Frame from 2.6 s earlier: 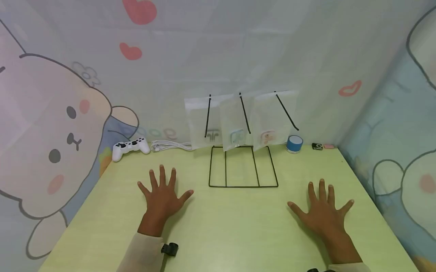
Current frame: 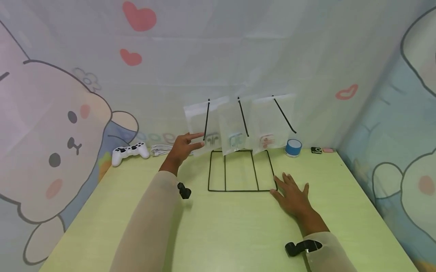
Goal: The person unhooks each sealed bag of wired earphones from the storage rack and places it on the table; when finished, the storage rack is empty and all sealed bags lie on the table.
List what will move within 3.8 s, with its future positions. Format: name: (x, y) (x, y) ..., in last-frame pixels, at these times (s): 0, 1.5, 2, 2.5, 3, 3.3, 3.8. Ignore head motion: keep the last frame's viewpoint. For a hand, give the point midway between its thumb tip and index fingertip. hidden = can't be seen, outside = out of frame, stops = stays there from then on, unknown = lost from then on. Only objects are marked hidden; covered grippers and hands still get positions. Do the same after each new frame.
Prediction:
sealed bag with dark gray earphones: (207, 127) (199, 129) (195, 131) (193, 133) (190, 137) (187, 138) (185, 142)
left hand: (204, 139) (196, 135) (192, 138) (189, 139) (185, 140) (182, 143) (181, 146)

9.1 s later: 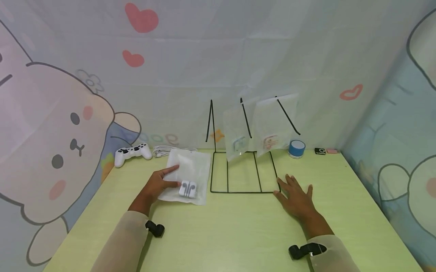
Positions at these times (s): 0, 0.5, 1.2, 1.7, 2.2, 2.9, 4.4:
left hand: (181, 172) (181, 175) (180, 177) (182, 170) (197, 164) (218, 153) (235, 141)

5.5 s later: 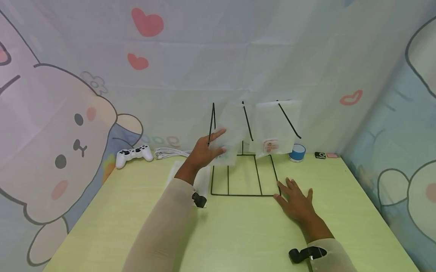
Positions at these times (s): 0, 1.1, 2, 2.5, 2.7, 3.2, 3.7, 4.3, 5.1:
sealed bag with light blue earphones: (230, 136) (228, 144) (233, 153) (236, 160) (237, 163) (240, 169) (242, 170) (240, 174) (224, 173)
left hand: (224, 139) (219, 146) (219, 154) (220, 162) (221, 166) (222, 173) (224, 175) (223, 178) (212, 171)

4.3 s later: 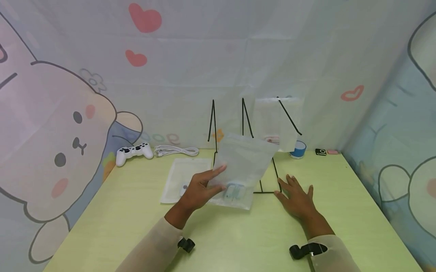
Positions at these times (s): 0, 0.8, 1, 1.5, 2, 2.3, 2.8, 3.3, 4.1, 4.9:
sealed bag with light blue earphones: (240, 172) (224, 171) (218, 170) (204, 168) (188, 167) (178, 169) (162, 172) (152, 174) (145, 179) (146, 180)
left hand: (223, 176) (213, 169) (208, 168) (195, 167) (180, 165) (170, 167) (157, 169) (148, 170) (142, 174) (143, 177)

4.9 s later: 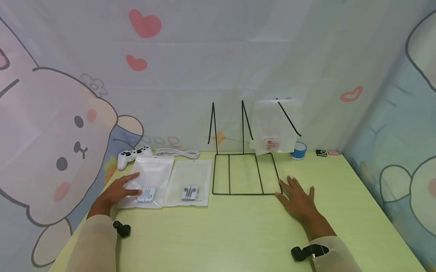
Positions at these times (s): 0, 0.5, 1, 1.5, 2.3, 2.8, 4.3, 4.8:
left hand: (144, 180) (148, 176) (173, 169) (196, 173) (222, 177) (228, 178) (231, 181) (231, 181)

